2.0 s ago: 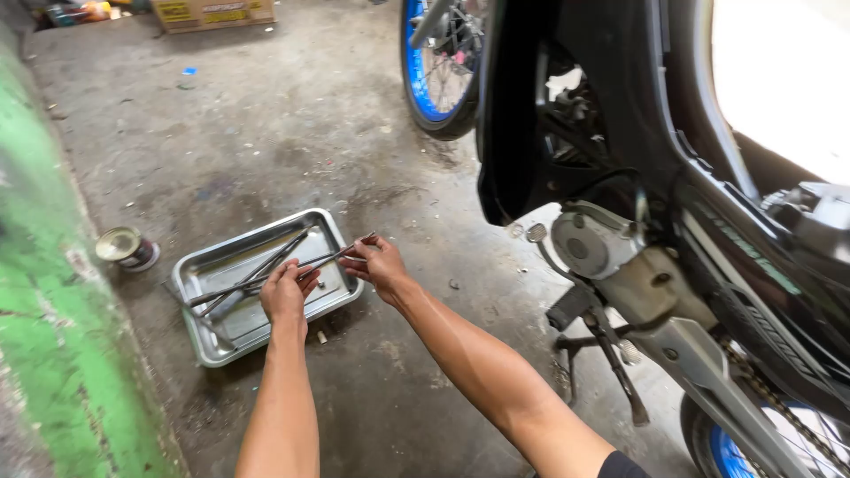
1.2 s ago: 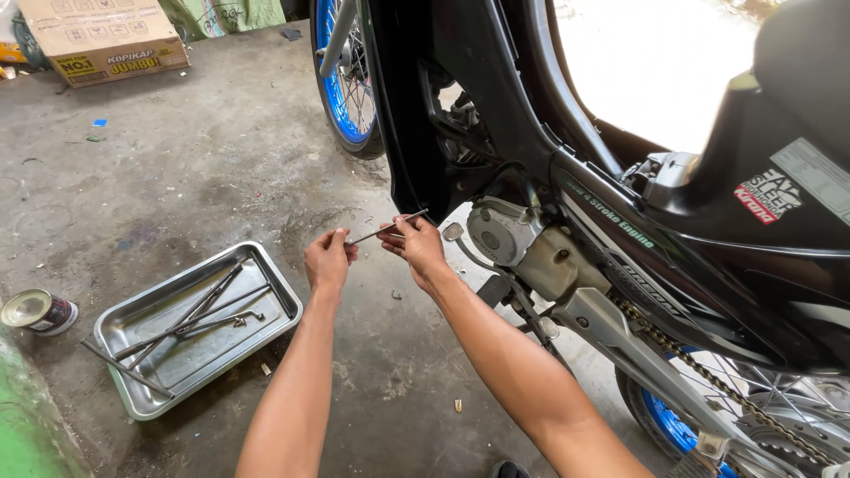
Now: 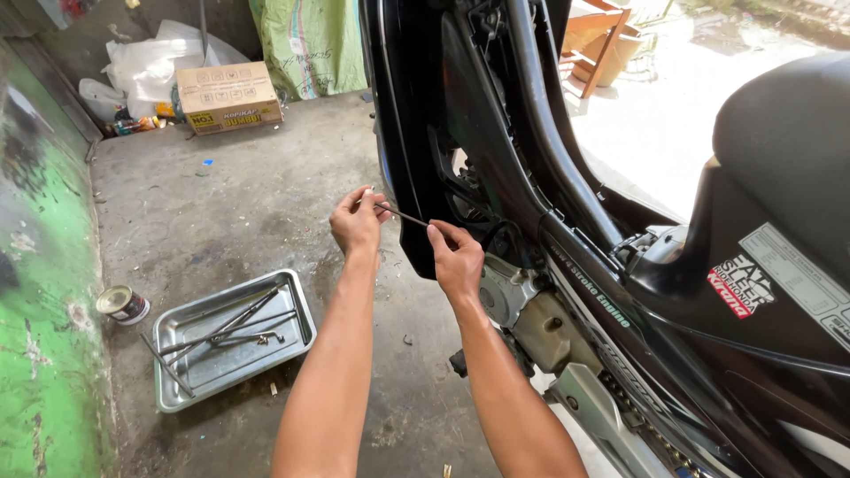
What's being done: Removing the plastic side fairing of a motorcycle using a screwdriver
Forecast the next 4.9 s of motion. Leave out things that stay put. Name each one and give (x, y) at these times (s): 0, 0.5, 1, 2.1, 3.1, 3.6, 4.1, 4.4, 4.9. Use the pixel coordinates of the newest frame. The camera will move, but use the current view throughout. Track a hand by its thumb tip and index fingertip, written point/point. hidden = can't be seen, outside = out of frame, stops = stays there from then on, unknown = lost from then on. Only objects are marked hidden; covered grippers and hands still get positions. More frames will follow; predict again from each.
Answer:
thin metal screwdriver: (405, 216) (433, 178) (453, 107) (474, 69) (480, 53) (482, 47) (494, 39) (506, 19) outside
left hand: (368, 193)/(368, 188) (423, 148)/(424, 142) (443, 76)/(447, 69) (468, 32)/(469, 26) (471, 30)/(474, 27) (469, 34)/(473, 35) (468, 29)/(472, 36) (468, 24)/(471, 36) (474, 13)/(472, 39)
right hand: (434, 227)/(434, 221) (438, 193)/(439, 185) (458, 136)/(460, 122) (480, 101)/(483, 88) (494, 79)/(491, 55) (515, 68)/(490, 40) (519, 45)/(512, 39) (513, 17)/outside outside

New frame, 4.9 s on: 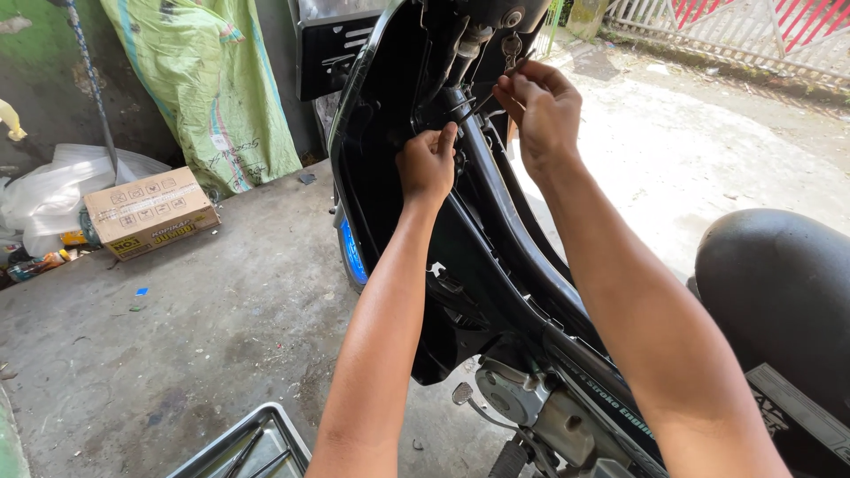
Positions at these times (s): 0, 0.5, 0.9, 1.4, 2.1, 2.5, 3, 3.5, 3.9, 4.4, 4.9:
thin metal screwdriver: (474, 109) (466, 114) (441, 136) (406, 154) (397, 157) (403, 150) (406, 144) (409, 141) (412, 141) (426, 134) (410, 147)
left hand: (454, 126)/(451, 145) (453, 131)/(451, 143) (420, 142)/(425, 146) (383, 166)/(379, 170) (385, 170)/(385, 161) (390, 157)/(388, 156) (399, 150)/(399, 150) (394, 148)/(398, 155) (398, 144)/(388, 150) (422, 148)/(413, 146) (402, 142)/(386, 133)
right hand: (521, 76)/(518, 64) (482, 92)/(482, 86) (479, 106)/(478, 115) (423, 136)/(417, 148) (426, 138)/(416, 144) (427, 139)/(418, 143) (423, 141)/(413, 137) (417, 136)/(410, 131) (418, 136)/(415, 136) stops

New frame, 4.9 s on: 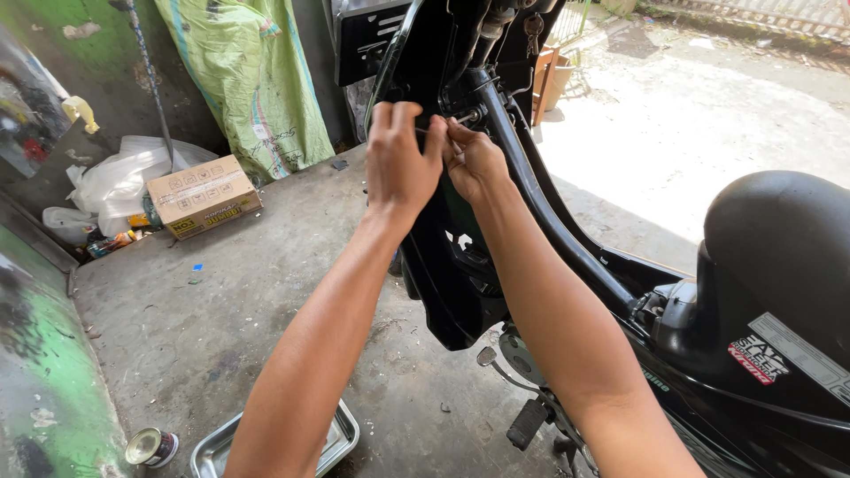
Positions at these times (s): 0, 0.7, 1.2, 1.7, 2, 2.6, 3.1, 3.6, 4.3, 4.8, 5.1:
thin metal screwdriver: (444, 127) (447, 127) (443, 133) (445, 131) (439, 131) (464, 126) (444, 131) (438, 142) (425, 151) stops
left hand: (437, 122)/(421, 114) (440, 130)/(430, 139) (415, 114)/(419, 109) (435, 137)/(432, 136) (419, 131)/(422, 130) (444, 151)/(451, 138) (428, 145)/(431, 131) (436, 136)/(427, 141) (406, 145)/(404, 146) (407, 168)/(423, 158) (408, 172)/(419, 159)
right hand: (453, 121)/(449, 121) (454, 122)/(451, 121) (451, 124)/(451, 130) (454, 117)/(454, 126) (454, 126)/(447, 125) (461, 130)/(465, 133) (461, 124)/(455, 130) (439, 136)/(433, 130) (441, 144)/(437, 135) stops

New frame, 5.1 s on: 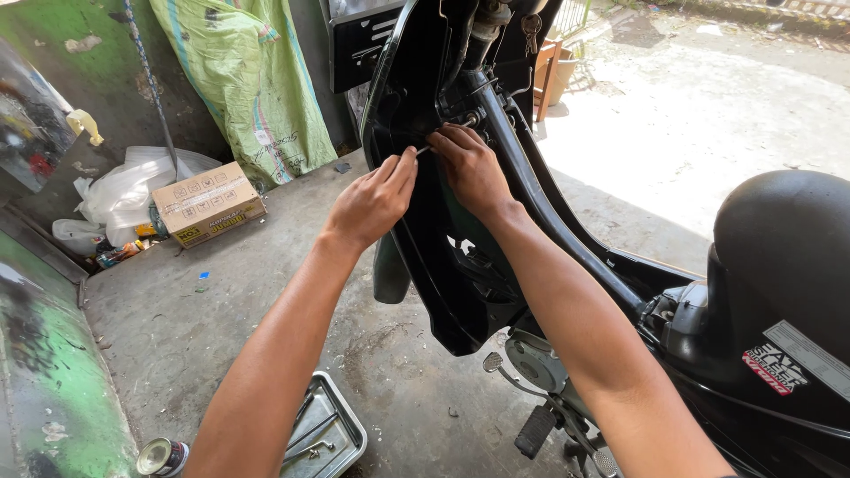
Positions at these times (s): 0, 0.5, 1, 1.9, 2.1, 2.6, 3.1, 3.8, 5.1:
thin metal screwdriver: (424, 149) (428, 157) (430, 151) (425, 150) (431, 144) (438, 148) (438, 145) (440, 142) (432, 148)
left hand: (403, 172)/(414, 159) (416, 146)/(419, 141) (417, 160)/(425, 150) (409, 144)/(412, 138) (423, 155)/(423, 144) (448, 165)/(436, 144) (419, 145)/(420, 138) (401, 138)/(405, 148) (414, 146)/(412, 146)
right hand: (432, 145)/(428, 137) (438, 144)/(431, 136) (434, 145)/(430, 133) (438, 138)/(431, 128) (438, 140)/(430, 125) (445, 145)/(439, 129) (456, 142)/(450, 124) (468, 124)/(478, 122) (473, 131)/(476, 124)

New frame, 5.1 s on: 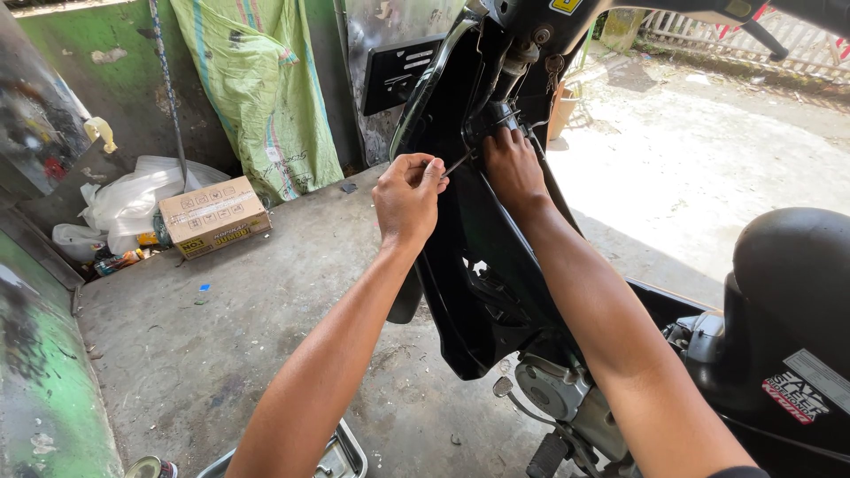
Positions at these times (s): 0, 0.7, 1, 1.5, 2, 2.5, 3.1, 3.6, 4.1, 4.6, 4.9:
left hand: (438, 163)/(435, 163) (438, 168)/(435, 165) (443, 171)/(442, 169) (448, 182)/(445, 181) (448, 190)/(446, 190) stops
right hand: (488, 154)/(491, 148) (491, 147)/(494, 142) (496, 144)/(497, 141) (497, 146)/(501, 140) (495, 147)/(497, 143) (498, 139)/(498, 137) (500, 151)/(500, 142) (499, 158)/(498, 146) (496, 155)/(502, 144) (505, 147)/(504, 141) (503, 148)/(502, 140)

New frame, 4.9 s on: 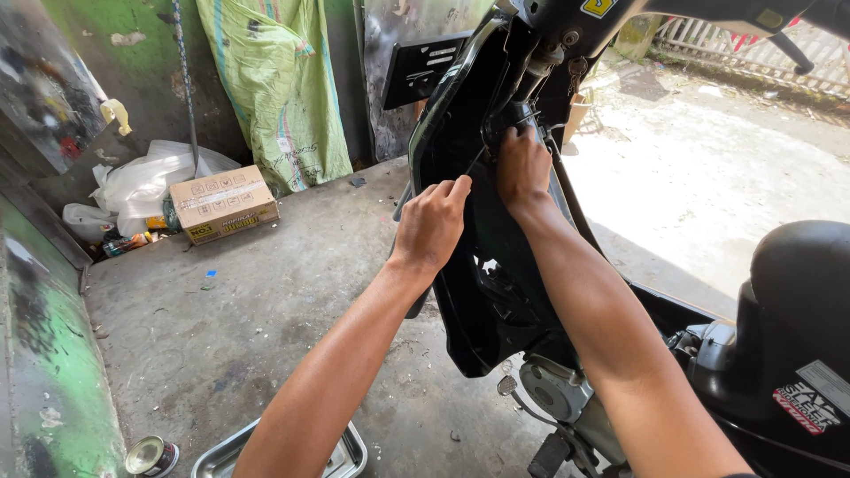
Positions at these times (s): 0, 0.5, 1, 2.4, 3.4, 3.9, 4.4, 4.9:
thin metal screwdriver: (473, 163) (475, 170) (472, 173) (335, 275) (222, 468) (209, 448) (193, 463) (205, 460)
small metal bolt: hidden hidden (509, 180) (395, 243) hidden hidden (272, 440) (261, 444)
left hand: (461, 194)/(465, 187) (459, 192)/(460, 186) (456, 191)/(455, 187) (307, 284)/(308, 281) (165, 476)/(170, 474) (167, 468)/(171, 466) outside (170, 477)/(173, 476)
right hand: (516, 149)/(515, 141) (505, 157)/(509, 153) (510, 176)/(513, 178) (393, 245)/(393, 241) (293, 392)/(295, 383) (268, 427)/(271, 419) (276, 451)/(278, 444) (263, 449)/(270, 442)

